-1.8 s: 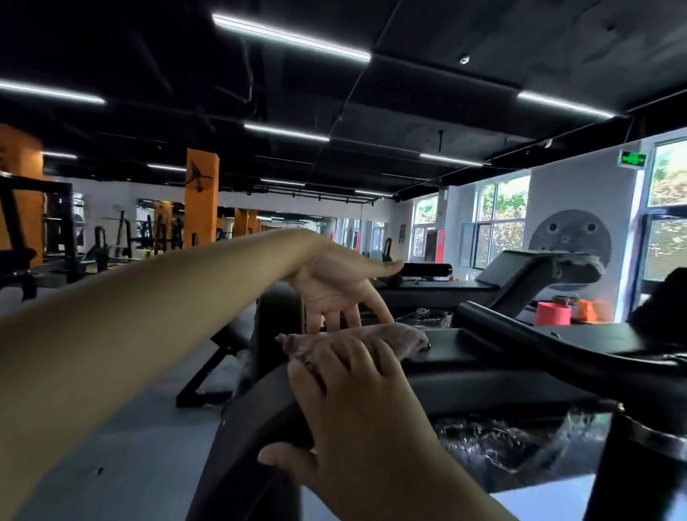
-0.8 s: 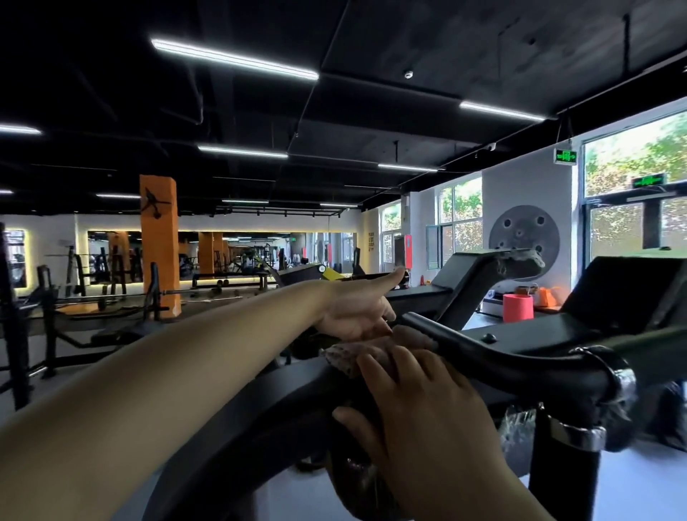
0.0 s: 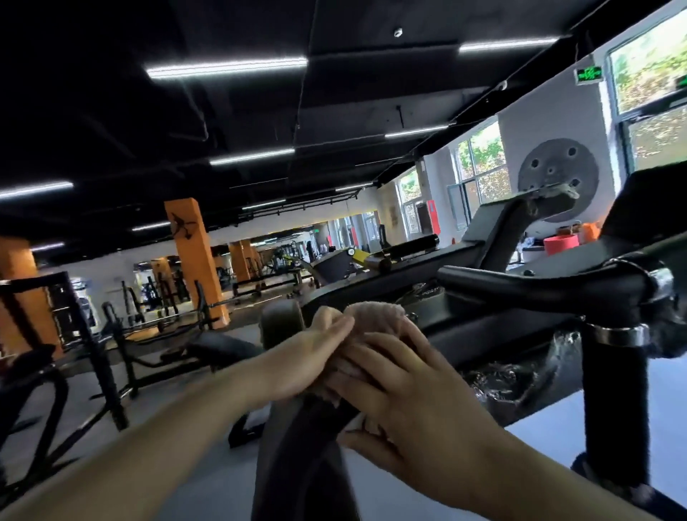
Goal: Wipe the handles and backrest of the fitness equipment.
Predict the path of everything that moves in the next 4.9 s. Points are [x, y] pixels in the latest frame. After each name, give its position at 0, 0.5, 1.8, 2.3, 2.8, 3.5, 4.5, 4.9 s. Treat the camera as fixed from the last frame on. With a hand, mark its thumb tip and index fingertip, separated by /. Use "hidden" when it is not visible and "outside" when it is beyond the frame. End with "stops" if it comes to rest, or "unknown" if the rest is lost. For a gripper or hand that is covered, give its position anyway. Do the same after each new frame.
pale pink cleaning cloth: [367, 324] [472, 358] [484, 299] [450, 282] [478, 294] [627, 308] [612, 329] [610, 326]
left hand: [355, 317]/[365, 335] [458, 365]/[483, 337] [491, 305]/[486, 269] unknown
right hand: [341, 434]/[328, 372] [465, 481]/[457, 441] [493, 294]/[455, 274] [465, 291]/[430, 272] [484, 283]/[458, 292] [649, 290]/[635, 308] outside/[651, 386] [670, 356]/[653, 347]

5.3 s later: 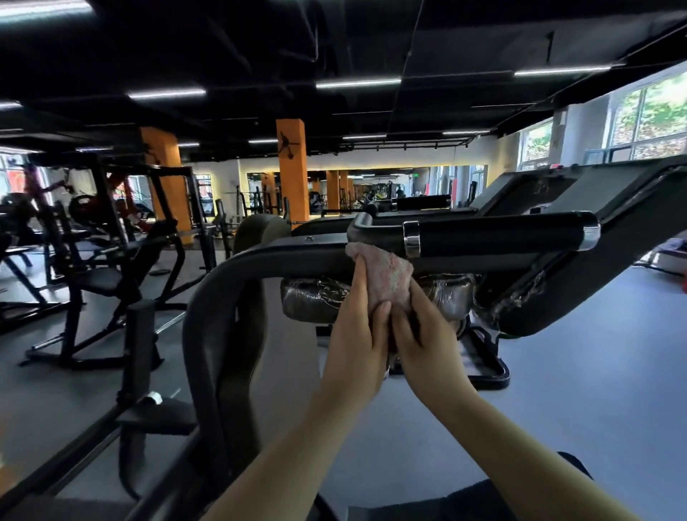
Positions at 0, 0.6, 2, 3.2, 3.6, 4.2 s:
pale pink cleaning cloth: [383, 277] [373, 305] [373, 335] [433, 211] [473, 266] [574, 267]
left hand: [384, 298]/[363, 247] [386, 330]/[342, 287] [388, 347]/[379, 326] [443, 231]/[408, 191] [479, 239]/[457, 202] [620, 238]/[617, 164]
right hand: [390, 303]/[382, 278] [407, 323]/[408, 286] [392, 358]/[376, 328] [441, 229]/[471, 166] [504, 242]/[489, 231] [613, 241]/[594, 221]

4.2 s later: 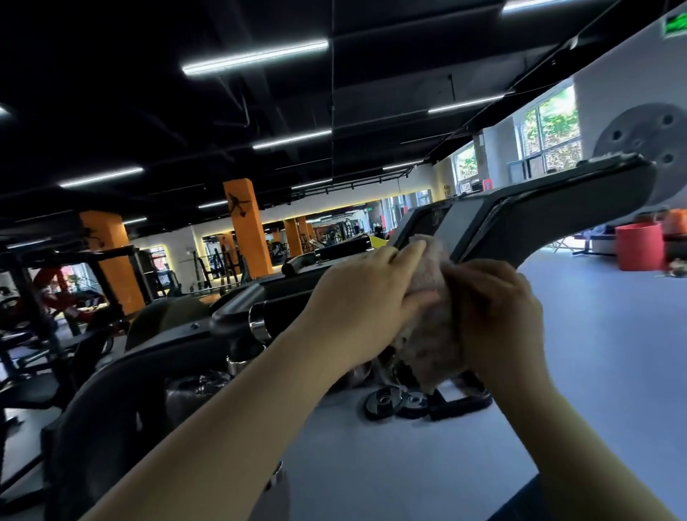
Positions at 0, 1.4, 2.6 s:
pale pink cleaning cloth: [429, 317] [305, 361] [357, 338]
left hand: [448, 287]/[435, 213] [269, 392]/[282, 305] [287, 406]/[279, 338]
right hand: [460, 283]/[444, 264] [332, 329]/[313, 327] [346, 335]/[372, 295]

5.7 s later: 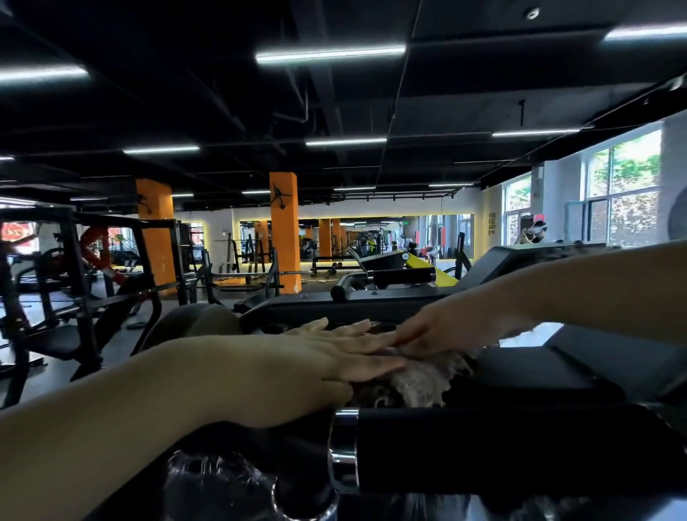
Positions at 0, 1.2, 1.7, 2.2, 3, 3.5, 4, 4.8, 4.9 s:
pale pink cleaning cloth: [452, 374] [526, 380] [609, 375] outside outside outside [612, 285] outside outside

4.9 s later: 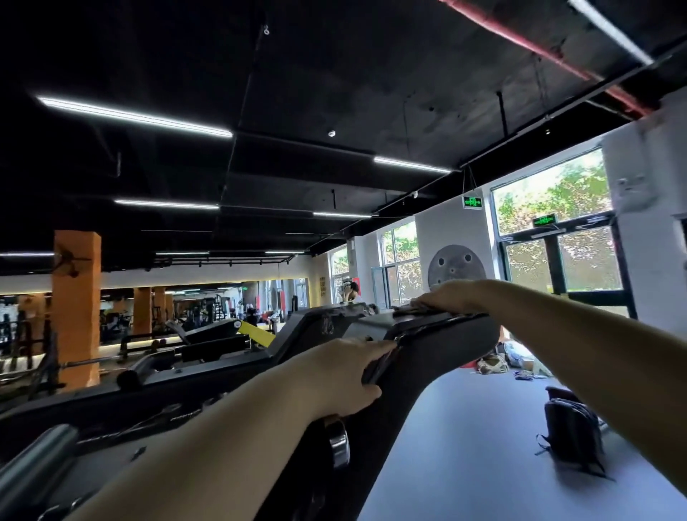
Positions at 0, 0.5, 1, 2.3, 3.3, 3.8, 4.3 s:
pale pink cleaning cloth: [416, 309] [440, 323] [455, 319] [424, 306] [380, 294] [350, 304] [329, 310]
left hand: [386, 384]/[404, 329] [399, 370]/[400, 308] [476, 345]/[460, 283] [449, 263]/[405, 292] [392, 307]/[377, 292] [355, 287]/[341, 281] [335, 304]/[322, 305]
right hand: [413, 301]/[426, 312] [425, 301]/[411, 314] [446, 300]/[423, 303] [416, 295]/[410, 308] [391, 281]/[377, 276] [360, 294]/[339, 298] [330, 311]/[329, 306]

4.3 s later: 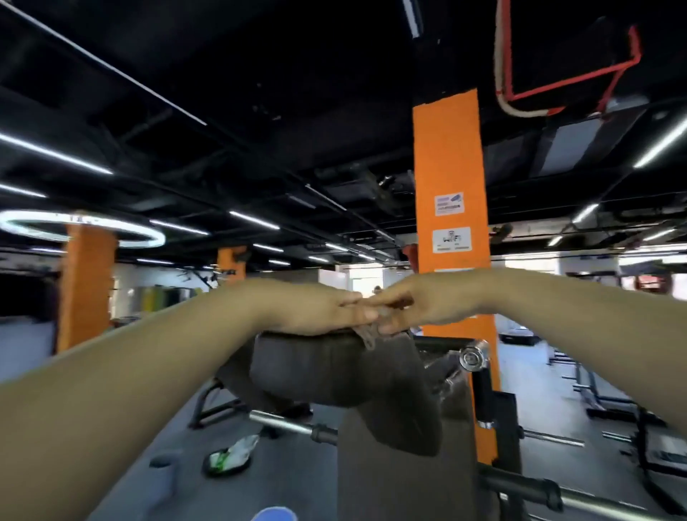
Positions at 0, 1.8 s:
pale pink cleaning cloth: [370, 324] [357, 318]
left hand: [373, 314]/[367, 310] [366, 340]/[317, 334]
right hand: [378, 328]/[355, 313] [371, 306]/[370, 313]

